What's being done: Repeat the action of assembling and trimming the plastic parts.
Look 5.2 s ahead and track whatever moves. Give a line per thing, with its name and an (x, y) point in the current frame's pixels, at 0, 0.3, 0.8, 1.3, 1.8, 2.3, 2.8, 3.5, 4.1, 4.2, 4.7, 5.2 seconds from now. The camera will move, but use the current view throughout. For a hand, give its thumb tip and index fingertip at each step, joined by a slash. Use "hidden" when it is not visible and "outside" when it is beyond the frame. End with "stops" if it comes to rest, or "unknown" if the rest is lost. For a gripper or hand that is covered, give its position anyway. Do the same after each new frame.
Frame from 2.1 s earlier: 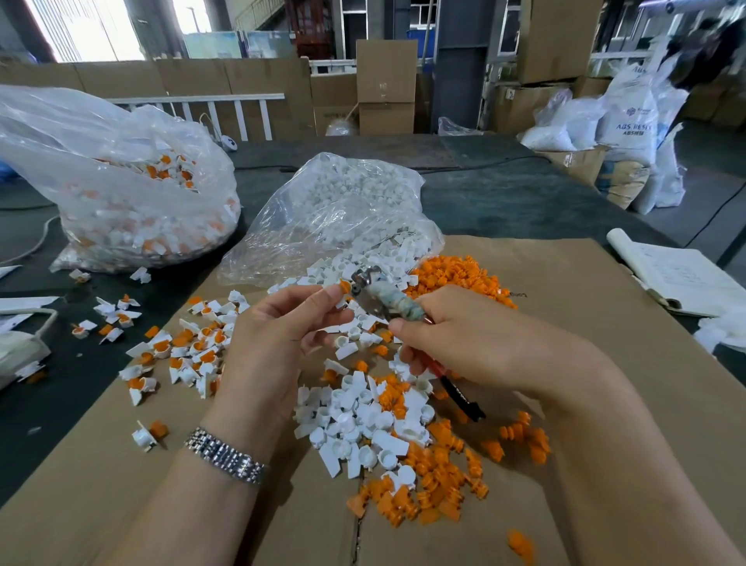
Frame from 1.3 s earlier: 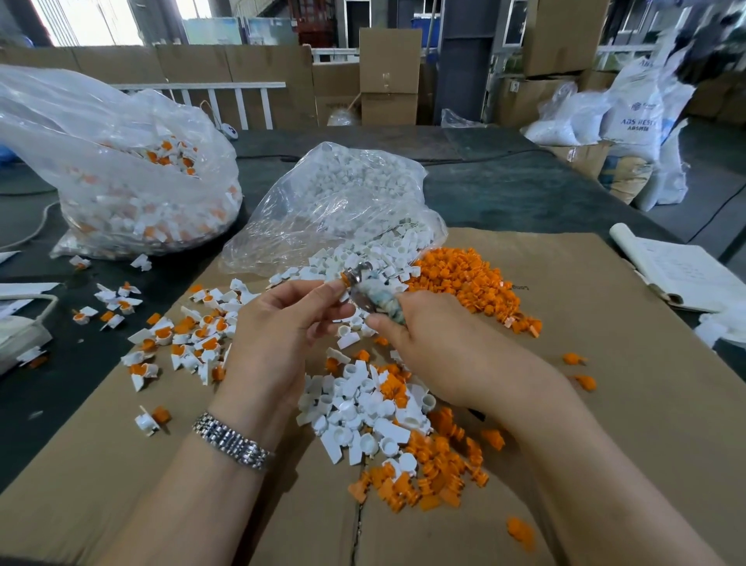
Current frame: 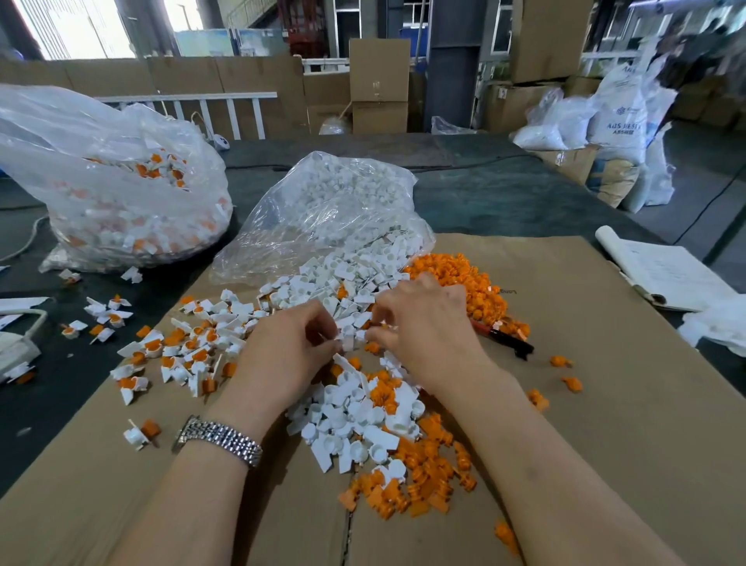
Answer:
cutting pliers with wrapped red and black handles: (487, 333) (487, 333) (487, 333) (487, 333) (487, 333) (487, 333) (487, 333) (487, 333) (487, 333) (429, 301) (430, 296) (390, 304)
white plastic part: hidden (329, 317) (341, 311) (340, 301) (349, 300) (344, 302) (337, 302) (339, 309) (334, 301) (332, 299) (323, 292) (315, 282)
orange plastic insert: hidden hidden (360, 308) (349, 300) (356, 298) (351, 290) (348, 308) (350, 306) (345, 305) (344, 304) (336, 295) (328, 282)
left hand: (340, 341)/(335, 334) (327, 320)/(340, 306) (359, 320)/(339, 319) (363, 315)/(339, 308) (346, 312)/(345, 300) (347, 309)/(343, 287) (342, 313)/(343, 304) (337, 305)/(343, 303) (341, 310)/(339, 300) (340, 309)/(338, 301) (330, 299)/(328, 293) (320, 285)/(318, 279)
right hand: (359, 325)/(371, 315) (373, 328)/(371, 320) (365, 302)/(368, 303) (356, 297)/(357, 299) (362, 299)/(363, 298) (353, 302)/(352, 292) (344, 324)/(346, 303) (348, 318)/(355, 298) (378, 298)/(391, 287) (413, 309)/(441, 298) (423, 311)/(447, 310) (376, 321)/(383, 352)

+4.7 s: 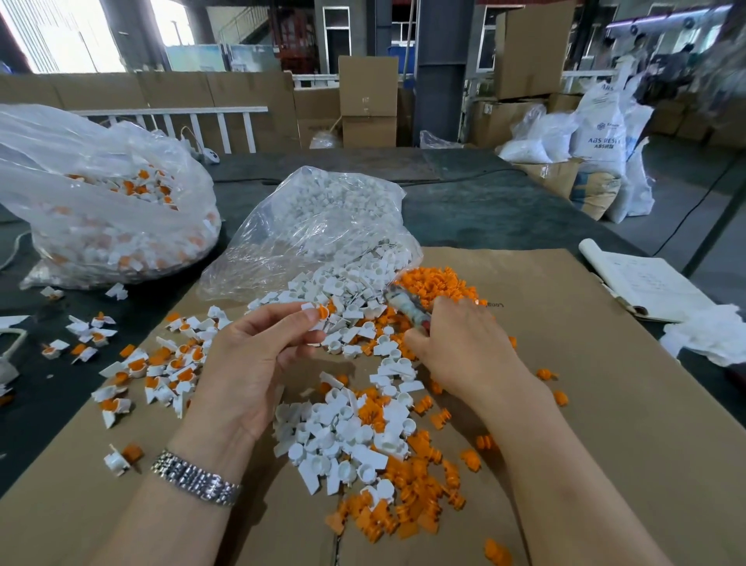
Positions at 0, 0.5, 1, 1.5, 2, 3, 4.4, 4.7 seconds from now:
cutting pliers with wrapped red and black handles: (415, 314) (372, 327) (358, 330) (365, 331) (414, 323) (479, 352) stops
white plastic part: (310, 309) (302, 299) (309, 304) (293, 306) hidden hidden hidden hidden
orange plastic insert: (323, 312) (315, 299) (319, 302) (303, 300) hidden hidden hidden hidden
left hand: (317, 316)/(315, 309) (307, 302)/(305, 296) (312, 307)/(312, 304) (286, 297)/(292, 298) (318, 341)/(339, 334) (324, 358)/(326, 353) (332, 334)/(339, 312) (327, 331)/(333, 314)
right hand: (410, 326)/(435, 324) (363, 338)/(371, 369) (339, 341)/(355, 366) (341, 329)/(371, 372) (401, 332)/(440, 315) (355, 335)/(363, 339) (344, 325)/(346, 315) (346, 328)/(339, 308)

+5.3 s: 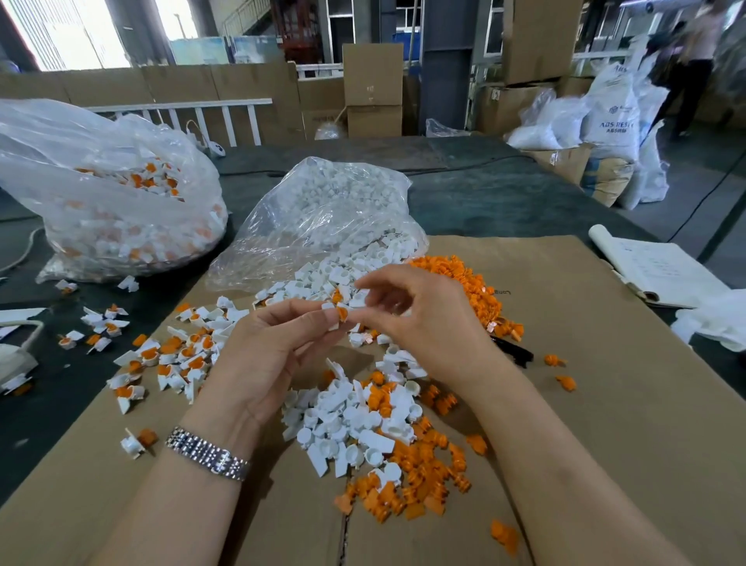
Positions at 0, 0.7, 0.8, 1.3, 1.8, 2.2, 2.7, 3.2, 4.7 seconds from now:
cutting pliers with wrapped red and black handles: (508, 348) (413, 293) (400, 290) (376, 296) (378, 294) (386, 293) (369, 312) (362, 317) (496, 344)
white plastic part: (330, 312) (334, 307) (342, 310) (353, 315) (357, 315) (313, 290) (308, 284) (309, 289) hidden
orange plastic insert: (342, 314) (345, 308) (354, 312) (365, 313) (368, 312) (324, 286) (319, 280) (322, 288) hidden
left hand: (338, 320)/(335, 313) (339, 312)/(340, 304) (351, 314)/(348, 310) (358, 321)/(353, 318) (361, 321)/(357, 320) (319, 290)/(314, 286) (313, 285)/(310, 279) (313, 290)/(313, 287) (355, 339)/(350, 338)
right hand: (350, 313)/(355, 287) (404, 310)/(413, 316) (386, 310)/(390, 309) (356, 311)/(371, 288) (360, 311)/(372, 293) (364, 298)/(383, 330) (352, 322)/(387, 349) (343, 326)/(360, 335) (368, 327)/(359, 318)

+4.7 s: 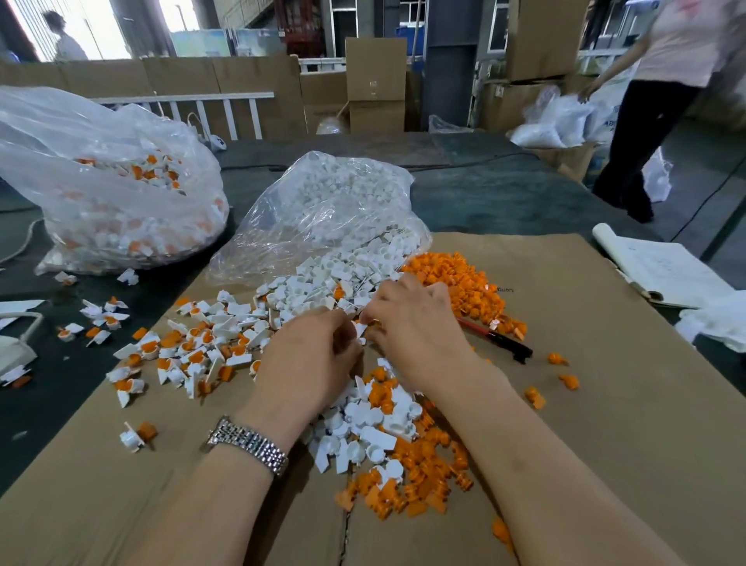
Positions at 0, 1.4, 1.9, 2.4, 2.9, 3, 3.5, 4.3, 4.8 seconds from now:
cutting pliers with wrapped red and black handles: (480, 330) (480, 330) (480, 330) (480, 330) (480, 330) (480, 330) (425, 324) (381, 303) (371, 307)
white plastic part: hidden (344, 300) (342, 303) (344, 300) (341, 309) (342, 311) (332, 304) (321, 283) (327, 289)
orange plastic insert: hidden (353, 299) (354, 299) (355, 305) (353, 313) (352, 315) (342, 303) (331, 280) (334, 285)
left hand: (357, 335)/(352, 333) (349, 318)/(357, 302) (345, 308)/(350, 290) (351, 308)/(345, 305) (346, 320)/(342, 318) (347, 322)/(344, 319) (339, 306)/(335, 306) (324, 285)/(320, 283) (330, 291)/(325, 289)
right hand: (370, 322)/(362, 314) (360, 297)/(355, 298) (361, 306)/(349, 289) (351, 316)/(354, 294) (347, 322)/(349, 303) (343, 331)/(346, 307) (414, 337)/(445, 324) (366, 315)/(400, 342) (351, 320)/(368, 327)

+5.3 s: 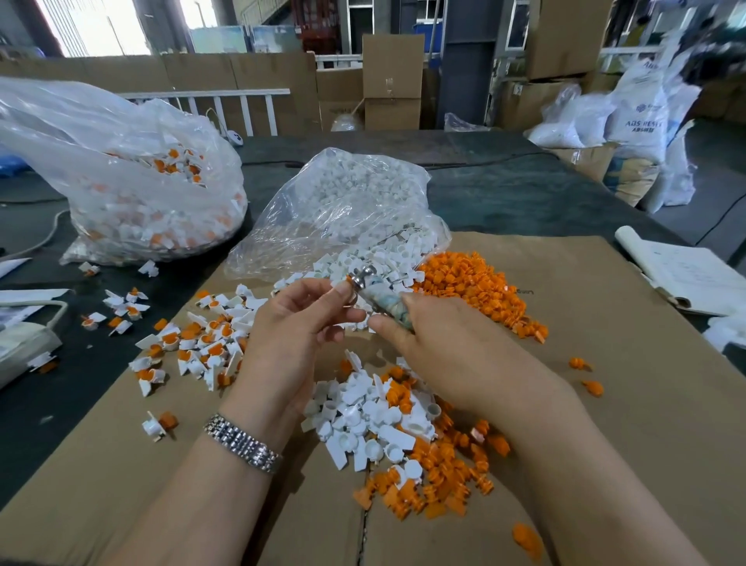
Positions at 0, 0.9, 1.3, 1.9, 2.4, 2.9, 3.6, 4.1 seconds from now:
cutting pliers with wrapped red and black handles: (392, 305) (439, 314) (544, 349) stops
white plastic part: hidden hidden hidden (366, 340) (370, 323) (369, 304) (375, 304) (363, 300)
left hand: (347, 287)/(342, 289) (354, 347)/(356, 350) (338, 331)/(348, 308) (363, 336)/(366, 331) (375, 329)/(375, 316) (372, 321)/(379, 308) (380, 318)/(375, 297) (364, 307)/(364, 290)
right hand: (367, 316)/(398, 335) (415, 318)/(441, 288) (383, 362)/(376, 355) (398, 352)/(398, 354) (392, 316)/(392, 310) (386, 304)/(384, 302) (383, 299)/(382, 293) (374, 303)/(374, 288)

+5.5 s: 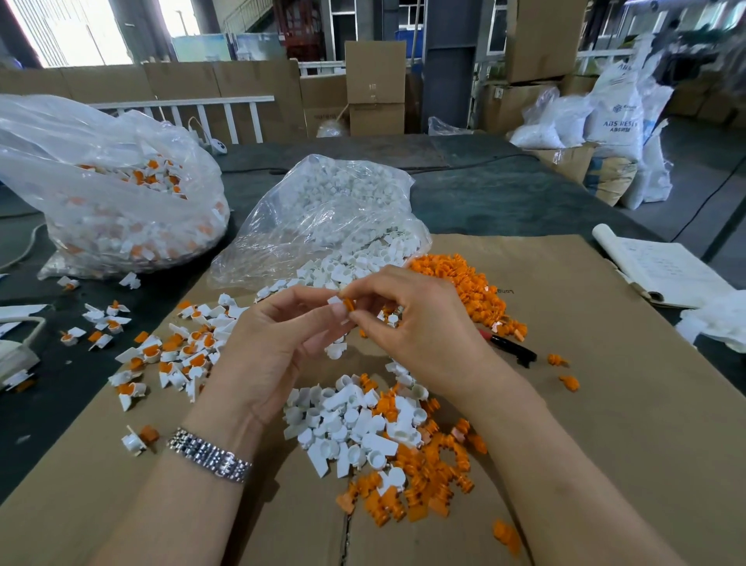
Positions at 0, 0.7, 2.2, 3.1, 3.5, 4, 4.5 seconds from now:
cutting pliers with wrapped red and black handles: (501, 343) (501, 343) (372, 318) (420, 307) (415, 312) (481, 330) (481, 330)
white plastic part: (336, 303) (327, 305) (327, 299) (313, 314) hidden hidden hidden
orange plastic insert: (349, 305) (340, 307) (336, 295) (318, 307) hidden hidden hidden
white plastic part: hidden hidden hidden hidden hidden (339, 346) (346, 312)
left hand: (344, 313)/(341, 297) (338, 317)/(330, 308) (334, 304)/(328, 301) (306, 299)/(310, 304) (300, 322)/(310, 306) (355, 339)/(352, 332) (339, 308)/(341, 300)
right hand: (353, 313)/(344, 291) (400, 290)/(404, 274) (357, 329)/(377, 348) (404, 317)/(440, 312) (406, 316)/(424, 289) (373, 324)/(358, 326) (354, 299)/(356, 301)

